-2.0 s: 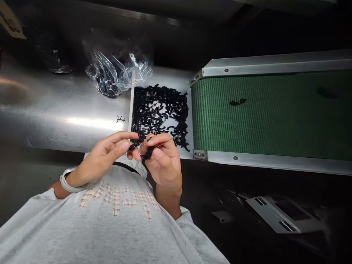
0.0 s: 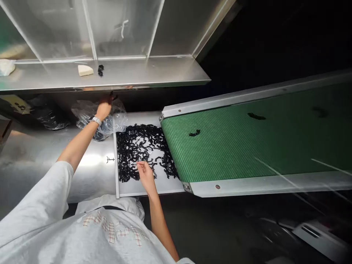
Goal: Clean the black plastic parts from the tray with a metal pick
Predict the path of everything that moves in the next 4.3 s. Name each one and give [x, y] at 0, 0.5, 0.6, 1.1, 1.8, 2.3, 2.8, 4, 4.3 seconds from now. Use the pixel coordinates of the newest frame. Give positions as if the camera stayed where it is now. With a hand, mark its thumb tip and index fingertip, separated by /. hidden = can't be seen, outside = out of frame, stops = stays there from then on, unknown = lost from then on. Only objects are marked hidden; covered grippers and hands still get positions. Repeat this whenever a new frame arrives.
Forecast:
thin metal pick: [143, 165] hidden hidden hidden [138, 168] [139, 168] [141, 167] [138, 183] [118, 238]
curved black plastic parts: hidden hidden hidden hidden [135, 171] [129, 172] [127, 173] [101, 194] [99, 201]
left hand: [115, 102]/[113, 100] [97, 122]/[93, 120] [98, 122]/[95, 118] [84, 152]/[85, 148] [92, 170]/[95, 169] [132, 175]/[132, 172] [124, 173]/[123, 175] [95, 190]/[100, 197] [90, 199]/[98, 211]
right hand: [135, 163]/[135, 161] [123, 170]/[125, 166] [121, 171]/[123, 166] [118, 175]/[120, 170] [131, 165]/[131, 163] unknown

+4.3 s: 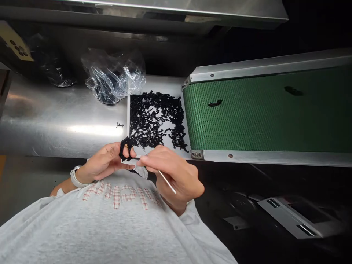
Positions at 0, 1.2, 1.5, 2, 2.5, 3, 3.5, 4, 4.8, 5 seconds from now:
thin metal pick: [161, 173] [154, 174] [155, 175] [157, 175] [160, 177] [155, 175] [155, 174] [154, 183] [156, 193] [153, 196]
curved black plastic parts: [126, 148] [125, 148] [125, 149] [127, 148] [128, 149] [128, 147] [128, 147] [130, 152] [130, 155] [130, 156]
left hand: [120, 143]/[122, 158] [118, 151]/[122, 167] [117, 152]/[127, 166] [120, 156]/[129, 166] [126, 157]/[130, 167] [123, 153]/[130, 166] [121, 151]/[128, 166] [122, 154]/[129, 170] [123, 160]/[126, 175] [123, 160]/[127, 176]
right hand: [150, 163]/[142, 160] [145, 167]/[134, 168] [146, 167]/[136, 168] [147, 164]/[143, 166] [131, 160]/[130, 161] [139, 158]/[140, 162] [148, 156]/[139, 162] [148, 162]/[136, 169] [145, 165]/[137, 177] [138, 169]/[135, 180]

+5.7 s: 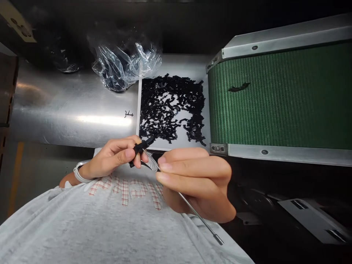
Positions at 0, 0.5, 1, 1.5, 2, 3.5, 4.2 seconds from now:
thin metal pick: [184, 198] [195, 185] [184, 178] [181, 176] [181, 173] [176, 174] [174, 176]
left hand: [133, 149]/[136, 170] [128, 140]/[126, 164] [130, 139]/[127, 164] [129, 141]/[128, 165] [131, 144]/[130, 168] stops
right hand: [170, 162]/[154, 181] [172, 157]/[167, 166] [172, 159]/[161, 164] [169, 159]/[159, 163] [170, 154]/[155, 159] [166, 156]/[153, 160] [161, 154]/[153, 162]

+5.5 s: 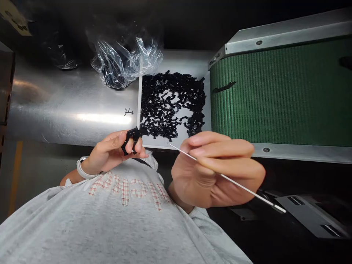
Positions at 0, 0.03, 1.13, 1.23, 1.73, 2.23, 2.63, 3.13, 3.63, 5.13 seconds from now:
thin metal pick: [227, 177] [227, 168] [164, 134] [165, 135] [159, 136] [157, 135] [166, 136] [170, 141] [168, 140] [173, 135]
curved black plastic parts: [132, 139] [132, 139] [138, 142] [138, 140] [141, 144] [138, 142] [141, 145] [142, 141] [147, 141] [154, 136]
left hand: [128, 130]/[122, 153] [127, 130]/[121, 153] [132, 133]/[124, 156] [132, 133]/[126, 156] [137, 138]/[134, 161] [138, 135]/[133, 156] [141, 135]/[139, 155] [138, 138]/[138, 154] [141, 143]/[141, 159] [151, 146]/[142, 151]
right hand: [198, 153]/[186, 160] [199, 148]/[188, 155] [144, 142]/[150, 139] [145, 143]/[149, 133] [143, 141]/[143, 139] [143, 136]/[142, 140] [151, 131]/[147, 141] [156, 132]/[147, 136] [136, 153]/[145, 133] [162, 128]/[144, 127]

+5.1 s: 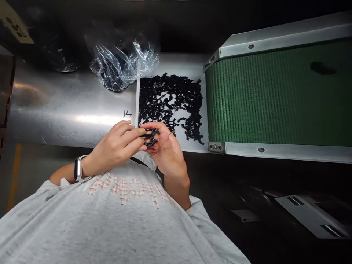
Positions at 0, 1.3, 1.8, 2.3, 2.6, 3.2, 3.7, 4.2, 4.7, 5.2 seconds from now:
thin metal pick: [168, 136] [168, 146] [170, 139] [171, 140] [171, 139] [169, 141] [168, 143] [162, 140] [171, 130] [165, 131]
curved black plastic parts: [151, 137] [138, 142] [144, 146] [145, 147] [146, 146] [142, 147] [145, 143] [143, 140] [126, 101] [133, 29]
left hand: [148, 147]/[139, 151] [132, 149]/[130, 148] [132, 159]/[136, 154] [136, 159]/[139, 153] [138, 161]/[141, 154] [135, 154]/[138, 151] [136, 153]/[139, 148] [137, 148]/[139, 145] [128, 105]/[127, 106] [134, 39]/[133, 39]
right hand: [157, 129]/[140, 128] [154, 129]/[144, 137] [149, 140]/[152, 130] [150, 145]/[152, 130] [142, 141]/[152, 128] [153, 135]/[150, 137] [143, 147]/[147, 132] [139, 149]/[144, 130] [164, 123]/[156, 122] [153, 127]/[155, 125]

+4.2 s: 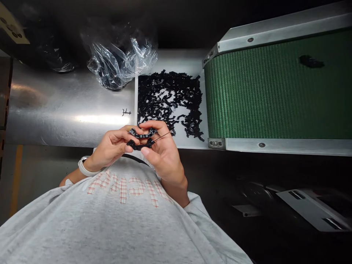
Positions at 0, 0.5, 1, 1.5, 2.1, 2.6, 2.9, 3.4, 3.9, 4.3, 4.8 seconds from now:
thin metal pick: [161, 138] [170, 128] [164, 129] hidden hidden hidden hidden hidden hidden hidden hidden
curved black plastic parts: [141, 139] [124, 100] [130, 27] hidden hidden hidden hidden hidden hidden hidden hidden
left hand: [136, 147]/[137, 144] [127, 103]/[126, 105] [131, 37]/[130, 37] [118, 64]/[113, 59] [96, 108]/[95, 109] [97, 117]/[97, 118] [102, 115]/[102, 115] [101, 118]/[100, 118] [107, 122]/[106, 121] [114, 127]/[113, 126] [118, 130]/[117, 127]
right hand: [137, 147]/[142, 128] [162, 121]/[155, 120] [153, 125]/[155, 124] [143, 115]/[147, 111] unknown

